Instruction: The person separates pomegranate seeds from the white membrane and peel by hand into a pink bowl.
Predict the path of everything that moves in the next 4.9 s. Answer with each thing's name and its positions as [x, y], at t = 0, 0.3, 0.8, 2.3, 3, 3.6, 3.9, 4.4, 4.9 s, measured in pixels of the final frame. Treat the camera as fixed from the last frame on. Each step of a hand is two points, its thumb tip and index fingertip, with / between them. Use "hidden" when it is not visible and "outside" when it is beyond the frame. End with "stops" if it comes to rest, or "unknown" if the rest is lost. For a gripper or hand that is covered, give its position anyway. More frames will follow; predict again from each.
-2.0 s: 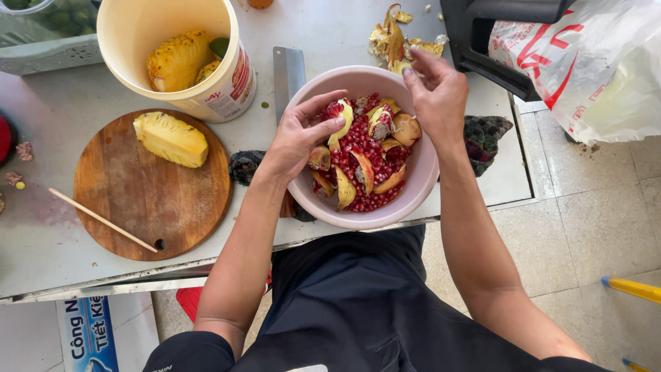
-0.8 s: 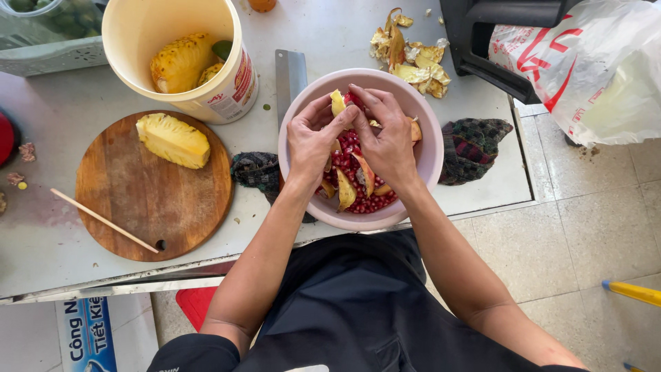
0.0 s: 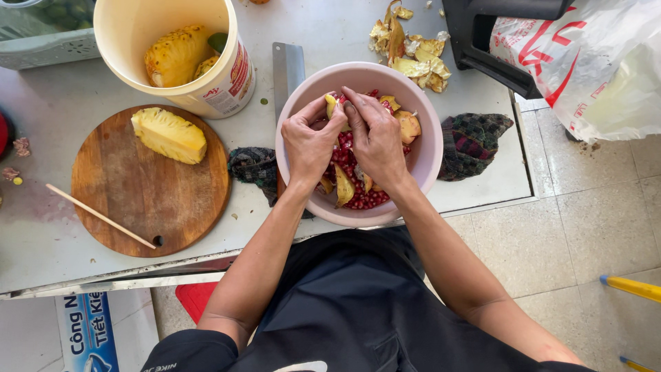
pomegranate wedge with yellow rind: [334, 105] [335, 107] [343, 110] [343, 121] [340, 116] [339, 111] [335, 106] [330, 104] [345, 94]
small white membrane scrap: hidden hidden hidden hidden hidden hidden [351, 108] [415, 39] [415, 39]
left hand: [341, 108]/[334, 92] [341, 108]/[335, 92] [341, 111]/[336, 95] [337, 121]/[333, 86] [335, 115]/[341, 96] [335, 107]/[336, 81] [321, 100]/[322, 70] [321, 97]/[332, 70] [346, 105]/[340, 76]
right hand: [348, 106]/[344, 86] [349, 106]/[344, 89] [359, 102]/[350, 91] [373, 103]/[362, 96] [369, 109]/[361, 102] [357, 110]/[355, 108] [360, 108]/[357, 109] [417, 64]/[421, 54] [358, 99]/[357, 93]

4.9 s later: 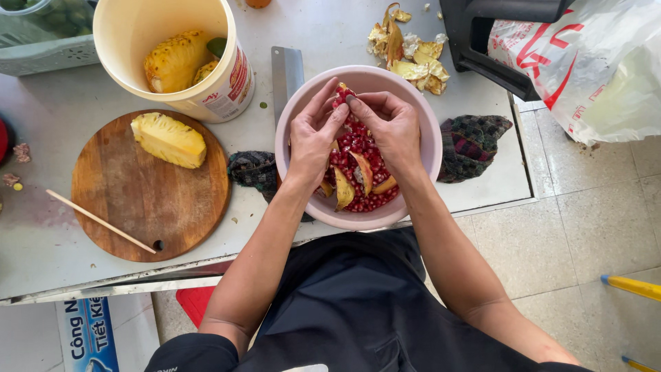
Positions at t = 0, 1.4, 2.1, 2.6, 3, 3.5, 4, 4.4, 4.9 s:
pomegranate wedge with yellow rind: [342, 98] [343, 108] [345, 109] [347, 108] [340, 107] [331, 114] [333, 109] [334, 111] [328, 109]
left hand: [343, 109]/[337, 81] [346, 118]/[343, 96] [345, 118]/[342, 95] [342, 113]/[342, 92] [334, 113]/[332, 94] [338, 118]/[328, 99] [339, 119]/[329, 95] [336, 122]/[329, 96] [325, 115]/[323, 94]
right hand: [354, 103]/[354, 97] [352, 106]/[350, 107] [357, 103]/[351, 102] [359, 104]/[354, 97] [356, 115]/[350, 98] [345, 121]/[346, 107] [345, 120]/[345, 99] [347, 119]/[344, 102] [357, 111]/[346, 100]

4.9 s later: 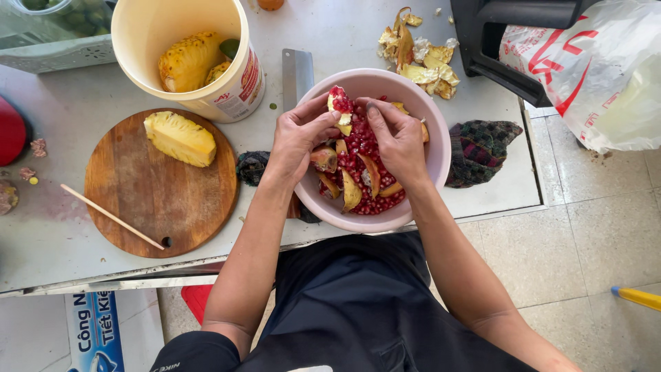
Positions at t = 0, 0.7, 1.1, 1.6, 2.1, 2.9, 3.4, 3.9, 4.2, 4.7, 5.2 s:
pomegranate wedge with yellow rind: [340, 107] [349, 118] [347, 119] [346, 116] [347, 112] [350, 109] [350, 122] [350, 124] [340, 122] [345, 126] [341, 117]
left hand: [337, 114]/[336, 93] [347, 124]/[345, 105] [348, 126]/[346, 104] [345, 123]/[342, 103] [351, 125]/[348, 91] [352, 125]/[346, 89] [349, 121]/[350, 103] [348, 123]/[349, 103] [334, 115]/[342, 107] [345, 130]/[349, 118] [348, 117]/[348, 106]
right hand: [369, 110]/[359, 99] [350, 117]/[355, 93] [351, 115]/[353, 95] [352, 116]/[353, 91] [358, 120]/[358, 91] [366, 123]/[360, 95] [355, 115]/[355, 98] [363, 111]/[358, 98] [369, 108]/[360, 96] [355, 118]/[354, 110] [361, 114]/[357, 107]

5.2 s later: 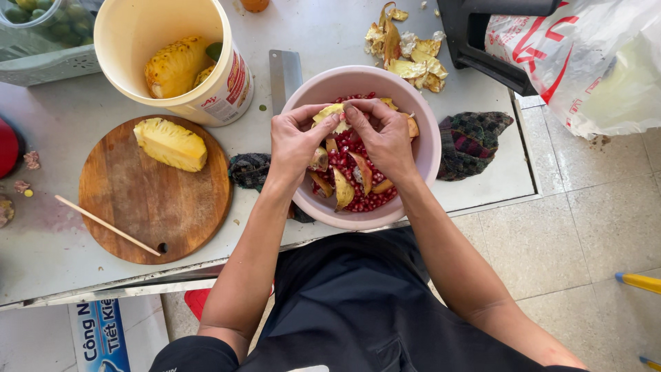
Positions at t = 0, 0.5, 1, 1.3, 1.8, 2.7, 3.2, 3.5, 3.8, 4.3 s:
left hand: [336, 117]/[337, 105] [330, 115]/[333, 108] [333, 107]/[339, 108] [332, 107]/[341, 108] [342, 108]/[341, 110] [339, 111]/[341, 107] [334, 105]/[338, 100] [336, 104]/[344, 102] [331, 113]/[340, 86] [324, 107]/[334, 87]
right hand: [350, 113]/[346, 106] [363, 105]/[350, 106] [352, 111]/[345, 107] [354, 110]/[346, 108] [359, 107]/[348, 111] [354, 109]/[348, 108] [360, 105]/[352, 100] [352, 108]/[348, 110] [400, 66]/[407, 47] [364, 102]/[355, 96]

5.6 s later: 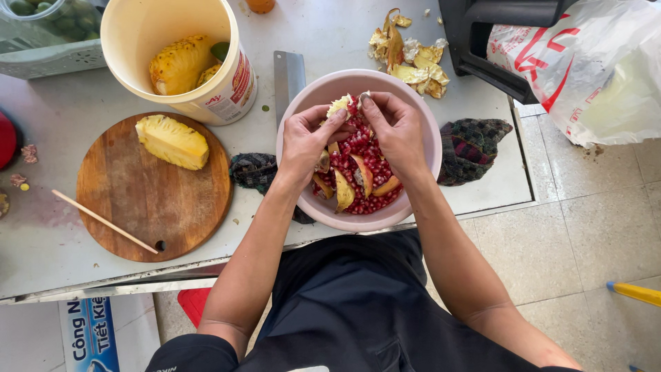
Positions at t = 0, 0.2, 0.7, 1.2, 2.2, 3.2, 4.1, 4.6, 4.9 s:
left hand: [342, 112]/[348, 107] [344, 118]/[347, 109] [344, 113]/[346, 112] [339, 115]/[345, 114] [340, 117]/[336, 109] [345, 114]/[345, 104] [340, 118]/[343, 104] [334, 110]/[339, 96] [351, 110]/[352, 93]
right hand: [365, 102]/[358, 99] [350, 110]/[352, 101] [361, 101]/[349, 105] [352, 115]/[345, 110] [357, 120]/[354, 92] [358, 109]/[352, 102] [362, 116]/[352, 102] [362, 122]/[355, 97] [365, 111]/[363, 94]

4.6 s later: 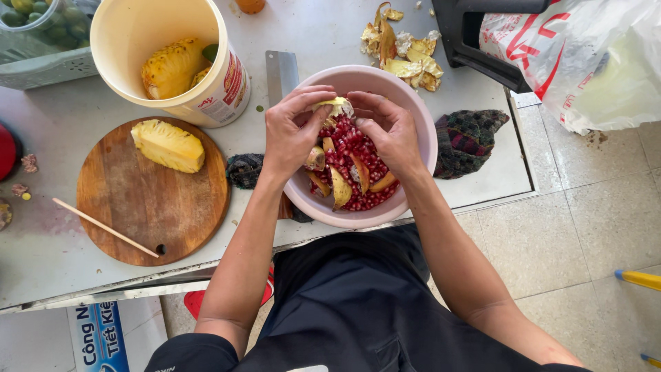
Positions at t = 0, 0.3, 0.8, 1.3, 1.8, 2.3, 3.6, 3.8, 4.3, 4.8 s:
pomegranate wedge with yellow rind: [335, 106] [344, 104] [416, 62] stops
pomegranate chunk with white membrane: hidden hidden [385, 125] [385, 125] [385, 125] [379, 111] [369, 88] [368, 93] [369, 90] [357, 82]
left hand: [330, 108]/[334, 94] [347, 107]/[348, 90] [327, 113]/[326, 101] [330, 113]/[327, 101] [332, 110]/[329, 99] [387, 127]/[376, 102] [367, 94]/[369, 76] [370, 100]/[375, 79] [375, 105]/[375, 63] [350, 78]/[354, 62]
right hand: [359, 119]/[352, 94] [362, 108]/[360, 91] [403, 92]/[401, 79] [377, 134]/[388, 101] [417, 80]/[410, 71] [430, 57]/[436, 38] [387, 82]/[384, 72] [386, 93]/[385, 86] [391, 88]/[390, 80] [405, 68]/[405, 54]

